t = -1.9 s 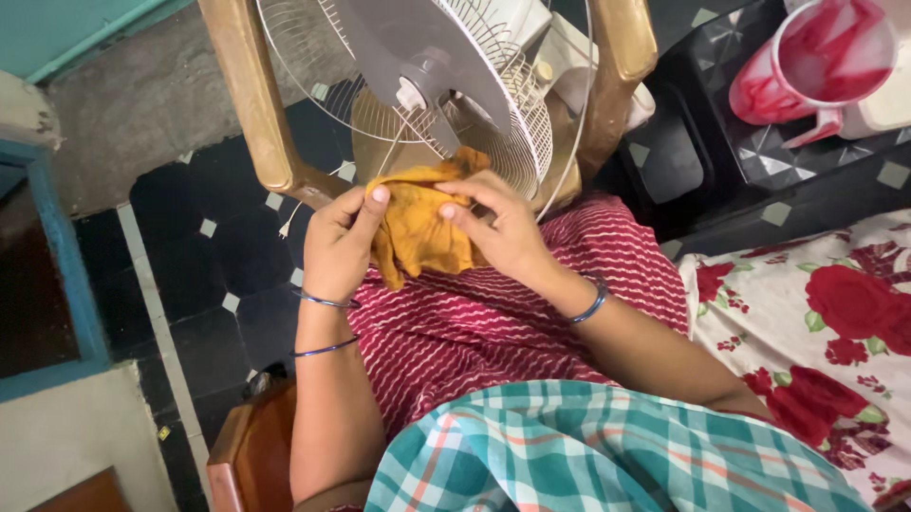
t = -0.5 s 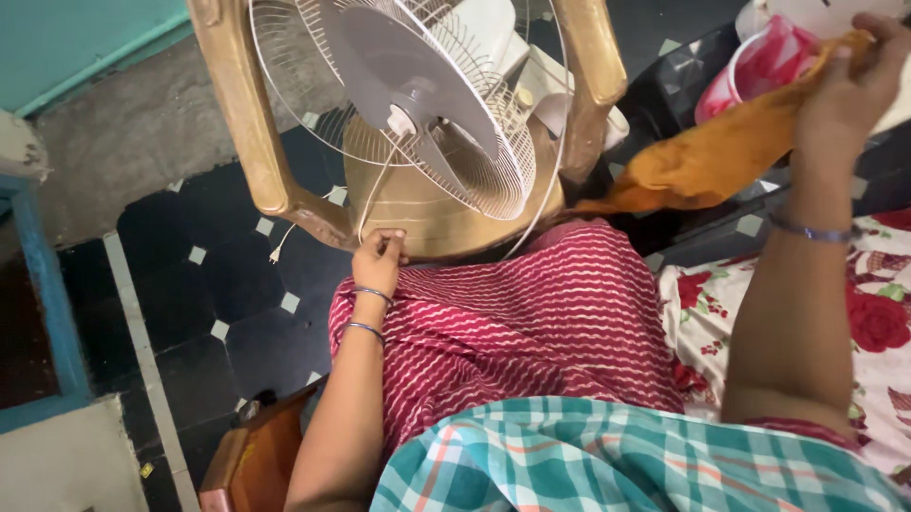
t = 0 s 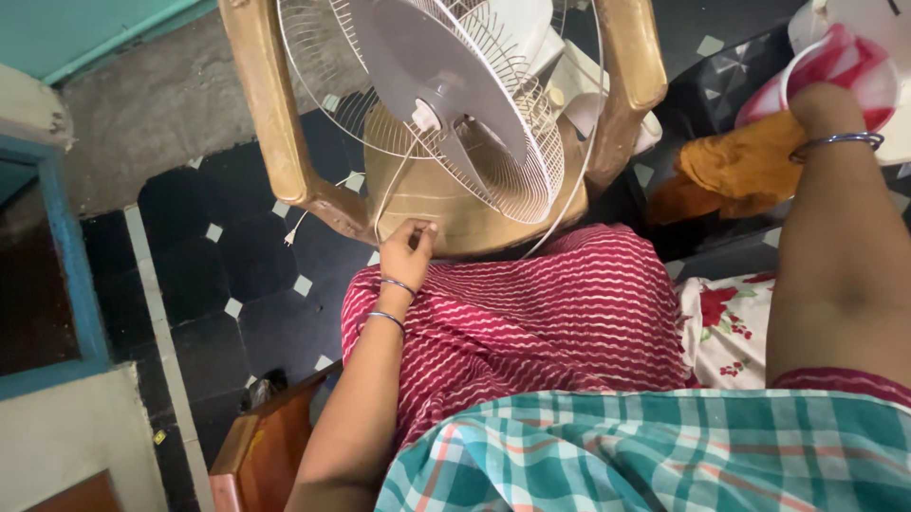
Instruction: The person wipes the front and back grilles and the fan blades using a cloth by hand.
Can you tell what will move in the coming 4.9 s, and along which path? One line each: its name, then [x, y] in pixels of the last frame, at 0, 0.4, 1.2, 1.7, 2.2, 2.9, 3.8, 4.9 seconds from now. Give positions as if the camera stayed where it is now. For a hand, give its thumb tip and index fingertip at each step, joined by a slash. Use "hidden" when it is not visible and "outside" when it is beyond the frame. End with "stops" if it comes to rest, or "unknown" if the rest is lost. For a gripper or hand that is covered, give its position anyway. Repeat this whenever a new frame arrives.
orange cloth: [740, 165] [749, 165] [738, 161] [727, 165] [563, 218] [501, 259] [506, 261] [490, 250]
white table fan with grey blades: [447, 94] [447, 94] [447, 94] [466, 88] [453, 98] [449, 96] [449, 106] [444, 111]
left hand: [433, 227]/[430, 226] [462, 228]/[454, 211] [458, 135]/[432, 85] [453, 35]/[446, 19] [529, 176]/[520, 168] [493, 281]/[488, 230] [468, 166]/[458, 174] [473, 183]/[462, 172]
right hand: [802, 96]/[808, 89] [800, 94]/[807, 90] [843, 56]/[836, 60] [818, 108]/[811, 83] [583, 199]/[597, 190] [499, 177]/[497, 170] [481, 183]/[476, 175] [465, 150]/[460, 148]

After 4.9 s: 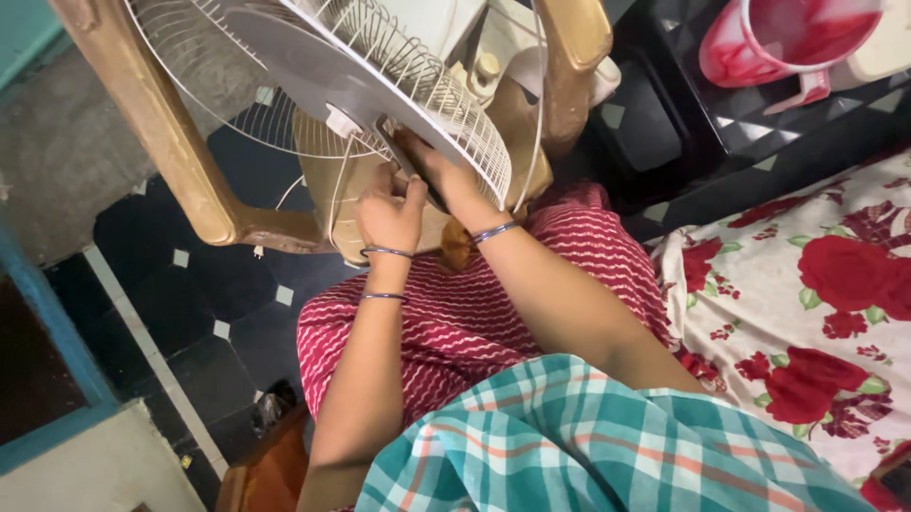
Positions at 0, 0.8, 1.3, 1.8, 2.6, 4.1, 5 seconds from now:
orange cloth: [457, 242] [494, 228] [488, 226] [495, 222] [487, 228] [488, 226] [485, 234]
left hand: [418, 179]/[404, 168] [368, 162]/[367, 159] [379, 174]/[376, 173] [390, 180]/[378, 169] [388, 182]/[384, 168] [384, 175]/[385, 167] [370, 158]/[375, 165]
right hand: [406, 138]/[402, 135] [407, 178]/[399, 165] [422, 171]/[421, 161] [396, 163]/[386, 149] [397, 179]/[384, 174] [405, 164]/[405, 151] [418, 204]/[414, 200]

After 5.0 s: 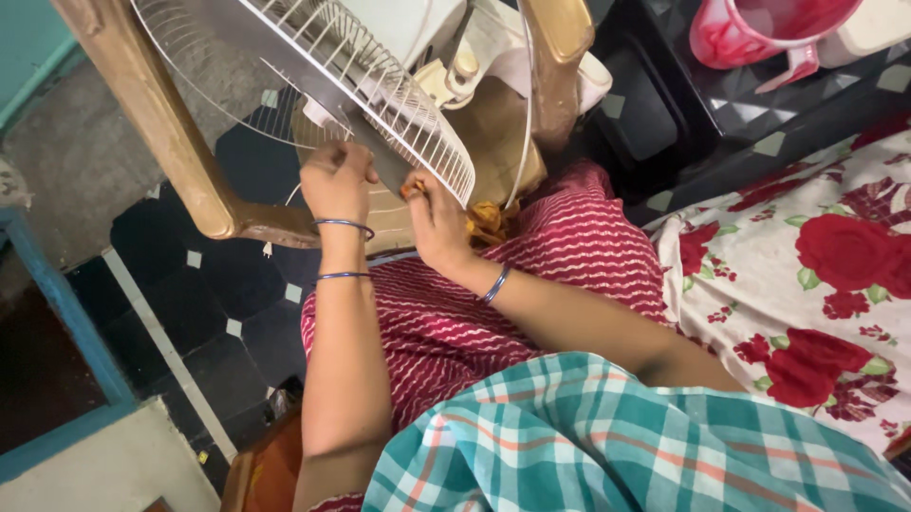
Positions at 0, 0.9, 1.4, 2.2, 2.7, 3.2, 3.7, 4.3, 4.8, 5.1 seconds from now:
left hand: [361, 150]/[367, 157] [335, 126]/[346, 137] [312, 105]/[321, 121] [412, 167]/[388, 180] [277, 76]/[298, 107] [296, 96]/[283, 118] [351, 156]/[334, 163] [338, 143]/[332, 157] [375, 179]/[362, 172] [281, 118]/[290, 157]
right hand: [413, 194]/[409, 190] [413, 197]/[404, 192] [419, 199]/[423, 163] [424, 207]/[433, 172] [413, 199]/[415, 168] [396, 207]/[402, 178] [411, 197]/[399, 163] [413, 204]/[400, 177] [396, 217]/[379, 167] [397, 214]/[384, 174]

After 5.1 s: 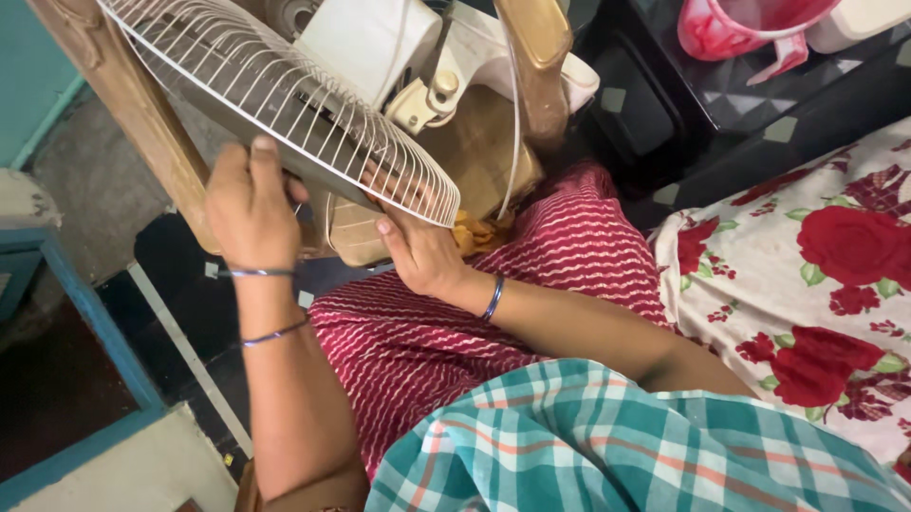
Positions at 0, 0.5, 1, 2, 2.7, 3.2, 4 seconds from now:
left hand: [261, 138]/[274, 176] [320, 177]/[319, 196] [368, 212]/[359, 218] [366, 215]/[355, 219] [381, 216]/[368, 226] [316, 169]/[320, 200] [353, 198]/[365, 219]
right hand: [384, 224]/[371, 185] [377, 231]/[371, 180] [391, 217]/[371, 185] [375, 233]/[366, 189] [392, 206]/[386, 187] [400, 204]/[385, 192] [404, 196]/[389, 187]

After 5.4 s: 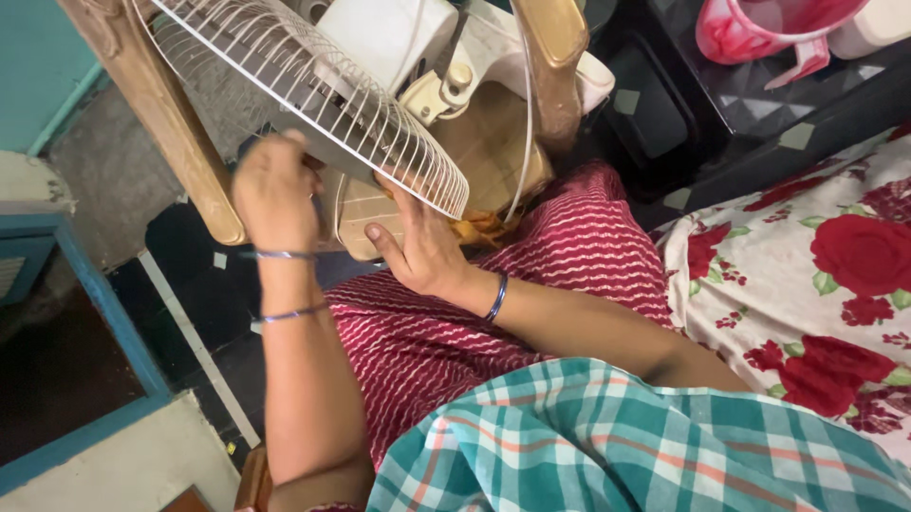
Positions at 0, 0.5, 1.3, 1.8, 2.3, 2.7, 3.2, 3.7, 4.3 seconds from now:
left hand: [293, 138]/[309, 166] [309, 151]/[326, 175] [212, 69]/[246, 98] [386, 191]/[398, 207] [343, 169]/[354, 194] [261, 110]/[278, 130] [198, 62]/[217, 84] [357, 169]/[342, 174] [407, 196]/[393, 210]
right hand: [373, 229]/[387, 172] [378, 236]/[395, 171] [383, 225]/[405, 167] [392, 225]/[391, 175] [410, 227]/[406, 171] [408, 215]/[412, 167] [388, 186]/[367, 134] [399, 187]/[382, 148] [395, 210]/[401, 165]

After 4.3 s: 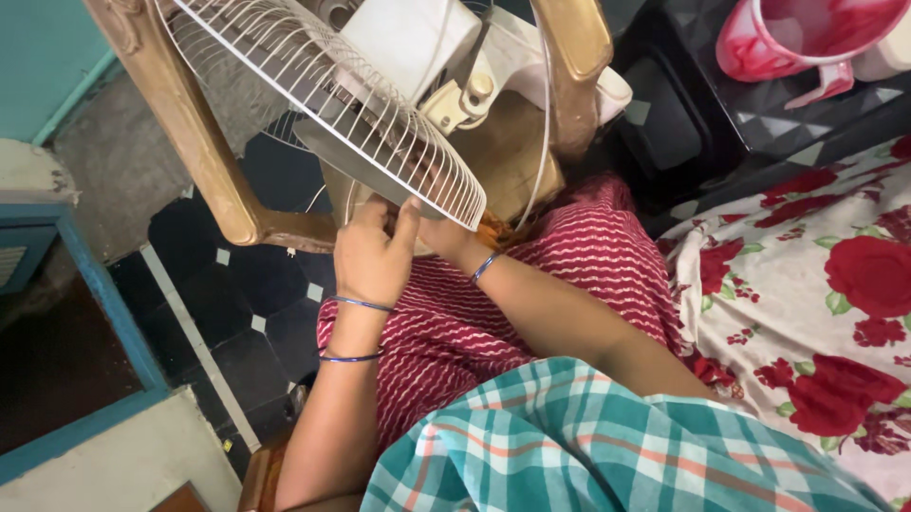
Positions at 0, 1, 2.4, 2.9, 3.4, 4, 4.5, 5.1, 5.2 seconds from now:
orange cloth: [492, 230] [389, 329] [427, 264] [452, 301] [443, 309] [430, 243] [457, 224] [452, 165] [451, 166]
white table fan with grey blades: [362, 105] [352, 102] [402, 73] [380, 84] [364, 101] [392, 85] [380, 89] stops
left hand: [415, 203]/[400, 216] [469, 236]/[444, 209] [457, 186]/[475, 168] [472, 209]/[487, 194] [438, 205]/[436, 161] [423, 173]/[442, 159] [435, 179]/[422, 160] [455, 183]/[420, 163] [453, 182]/[419, 164]
right hand: [400, 215]/[408, 171] [425, 336]/[399, 310] [436, 236]/[434, 210] [482, 292]/[476, 258] [465, 282]/[466, 254] [446, 225]/[436, 197] [454, 199]/[443, 180] [463, 166]/[452, 149] [460, 167]/[450, 150]

